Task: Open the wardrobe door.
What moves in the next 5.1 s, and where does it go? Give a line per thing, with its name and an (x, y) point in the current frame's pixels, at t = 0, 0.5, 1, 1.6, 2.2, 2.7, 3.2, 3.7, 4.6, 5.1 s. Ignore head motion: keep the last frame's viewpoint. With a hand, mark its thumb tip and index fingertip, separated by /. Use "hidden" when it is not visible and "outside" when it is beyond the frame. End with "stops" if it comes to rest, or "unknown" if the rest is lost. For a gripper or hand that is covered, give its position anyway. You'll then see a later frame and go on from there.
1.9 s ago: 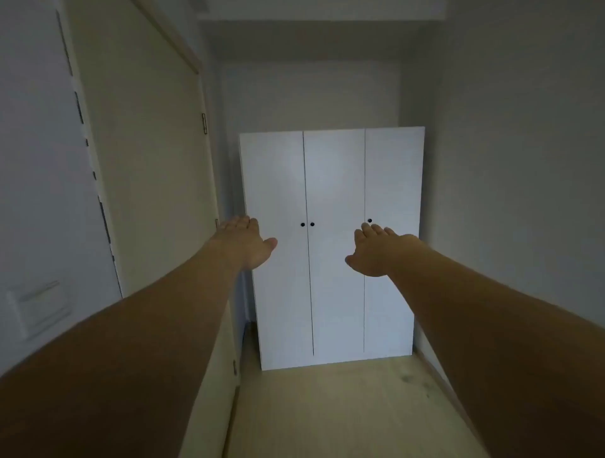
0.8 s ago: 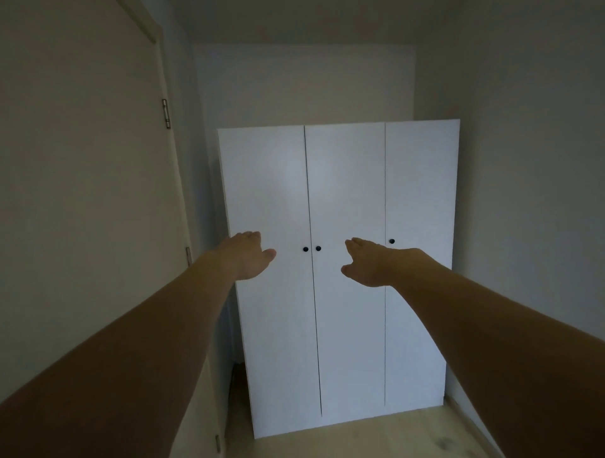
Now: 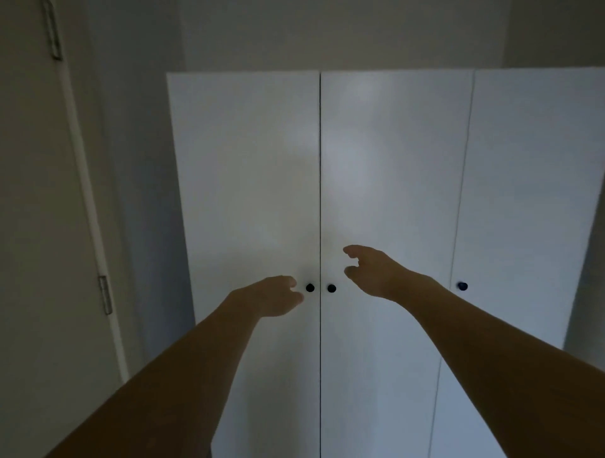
white wardrobe door with black knob: (255, 302) (253, 269) (261, 281) (212, 323) (138, 320) (143, 295) (143, 295) (143, 295) hidden hidden
white wardrobe door with black knob: (388, 302) (388, 302) (388, 302) (388, 302) (388, 302) (388, 302) (388, 302) (423, 281) (505, 285) (521, 284)
left hand: (300, 293)/(293, 279) (317, 285)/(313, 288) (322, 293)/(314, 292) (231, 352)/(216, 363) (83, 369)/(73, 383) (181, 280)/(155, 254) (308, 263)/(302, 261) (329, 273)/(325, 284) (598, 354)/(522, 292) outside/(539, 295)
right hand: (347, 266)/(345, 245) (327, 232)/(326, 225) (319, 230)/(317, 228) (206, 259)/(207, 225) (68, 290)/(86, 233) (220, 225)/(217, 196) (316, 212)/(309, 198) (324, 224)/(323, 214) (603, 268)/(593, 232) outside

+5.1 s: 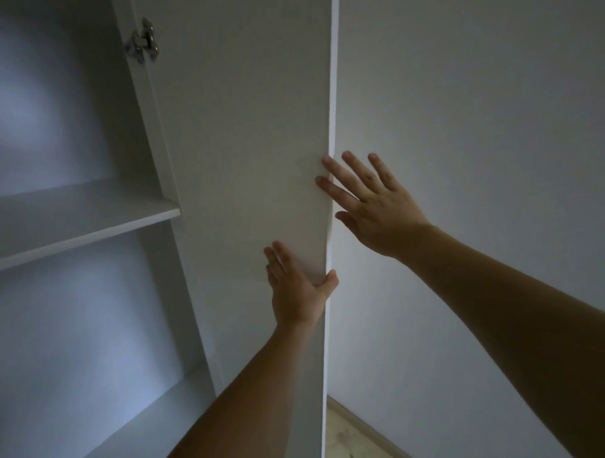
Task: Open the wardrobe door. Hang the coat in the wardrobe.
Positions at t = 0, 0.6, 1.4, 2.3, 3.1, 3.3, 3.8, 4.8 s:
white wardrobe door with black knob: (257, 241) (273, 253) stops
left hand: (334, 272)/(274, 244) outside/(595, 318) unknown
right hand: (339, 212)/(323, 174) outside unknown

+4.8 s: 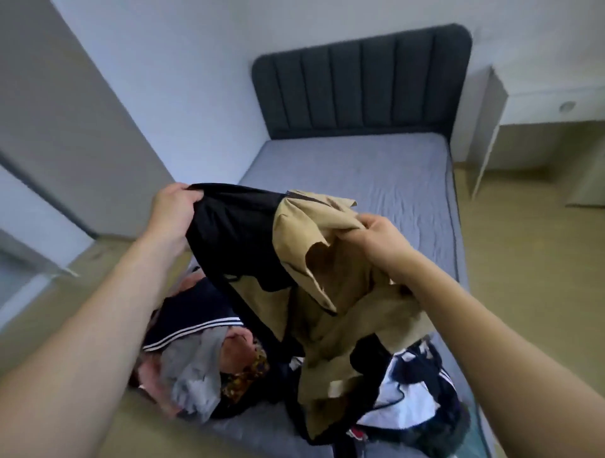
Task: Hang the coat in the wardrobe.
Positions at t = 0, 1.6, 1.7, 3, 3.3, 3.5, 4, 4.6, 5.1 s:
tan and black coat: (307, 293) outside outside outside outside outside outside outside outside
right hand: (336, 231)/(329, 223) outside outside outside outside outside outside outside outside

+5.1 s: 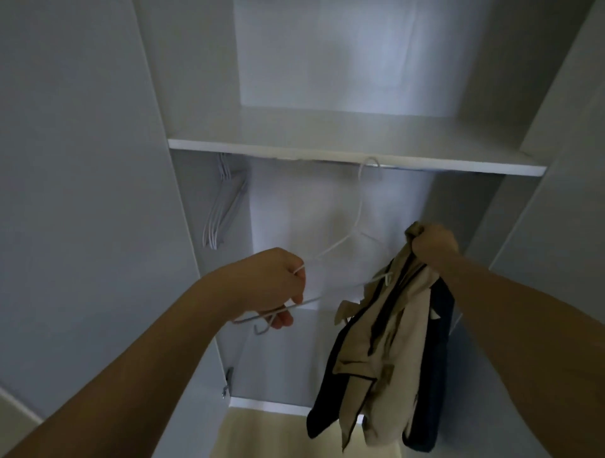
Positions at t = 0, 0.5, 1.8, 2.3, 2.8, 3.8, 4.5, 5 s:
tan and black coat: (392, 345) (427, 352) (466, 363) (487, 361) (517, 350) (435, 320) (438, 303) (453, 320)
white wire hanger: (345, 255) (412, 247) (418, 261) (468, 229) (522, 206) (475, 238) (492, 153) (551, 138)
left hand: (296, 283)/(300, 294) (331, 285)/(336, 304) (330, 274)/(336, 260) (393, 296)/(350, 235) (395, 243)/(384, 214) (383, 152)/(371, 163) (416, 124)/(414, 144) (398, 323)/(387, 310)
right hand: (420, 239)/(421, 246) (458, 213)/(458, 233) (424, 232)/(442, 255) (466, 199)/(483, 232) (531, 180)/(535, 213) (484, 214)/(501, 241) (441, 183)/(485, 187) (513, 155)/(531, 179)

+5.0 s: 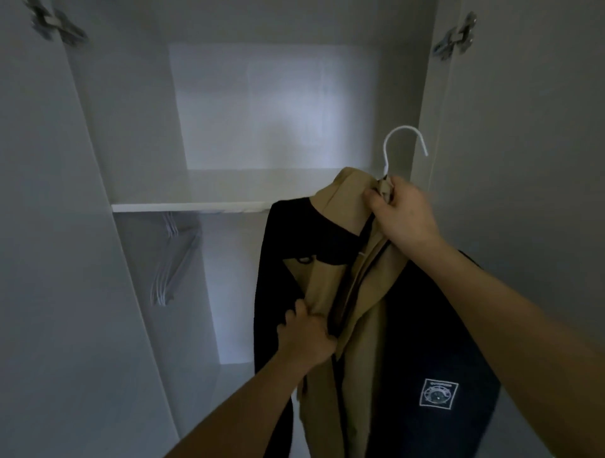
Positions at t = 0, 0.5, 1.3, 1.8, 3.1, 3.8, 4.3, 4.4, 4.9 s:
tan and black coat: (364, 321) (371, 311) (371, 361) (361, 378) (362, 370) (371, 376) (369, 373) (370, 378) (367, 381)
white wire hanger: (386, 177) (439, 166) (437, 244) (375, 292) (409, 294) (396, 304) (378, 297) (374, 303) (388, 307)
left hand: (331, 337)/(323, 328) (357, 314)/(363, 312) (282, 303)/(290, 300) (338, 281)/(339, 258) (293, 270)/(299, 274) (295, 281)/(294, 285) (327, 288)/(323, 291) (331, 288)/(328, 293) (321, 277)/(330, 283)
right hand: (370, 190)/(383, 204) (416, 185)/(418, 162) (419, 264)/(421, 267) (347, 323)/(335, 286) (372, 308)/(390, 324) (357, 327)/(366, 305) (344, 325)/(366, 317) (348, 321)/(372, 324) (357, 328)/(362, 318)

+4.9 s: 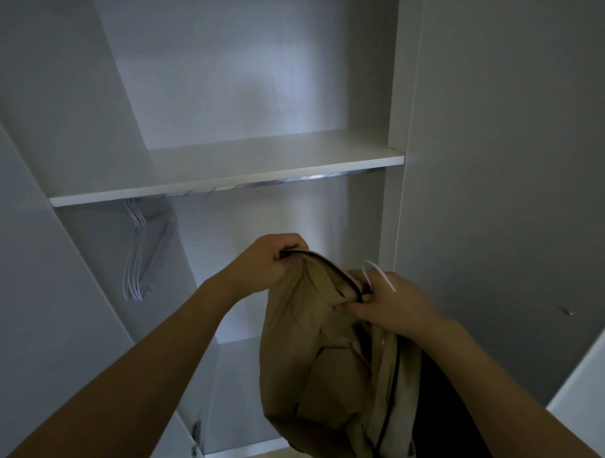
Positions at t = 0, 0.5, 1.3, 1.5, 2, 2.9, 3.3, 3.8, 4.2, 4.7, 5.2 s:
tan and black coat: (354, 359) (345, 362) (354, 374) (355, 376) (349, 374) (342, 371) (359, 393) (363, 407) stops
white wire hanger: (372, 279) (366, 267) (367, 284) (373, 287) (405, 295) (372, 286) (390, 293) (386, 301) stops
left hand: (297, 255)/(307, 261) (285, 253)/(287, 254) (311, 253)/(318, 262) (313, 265)/(328, 266) (296, 261)/(303, 257) (300, 241)/(307, 233) (326, 269)/(340, 268) (343, 278)/(346, 281) (343, 287)/(345, 290) (343, 291)/(347, 293) (347, 298)/(348, 302)
right hand: (340, 305)/(346, 293) (350, 285)/(349, 293) (353, 303)/(351, 308) (358, 306)/(354, 311) (376, 299)/(365, 286) (350, 300)/(354, 301) (368, 291)/(362, 315) (362, 309)/(355, 319) (362, 312)/(351, 321) (365, 311)/(354, 318) (365, 303)/(357, 318)

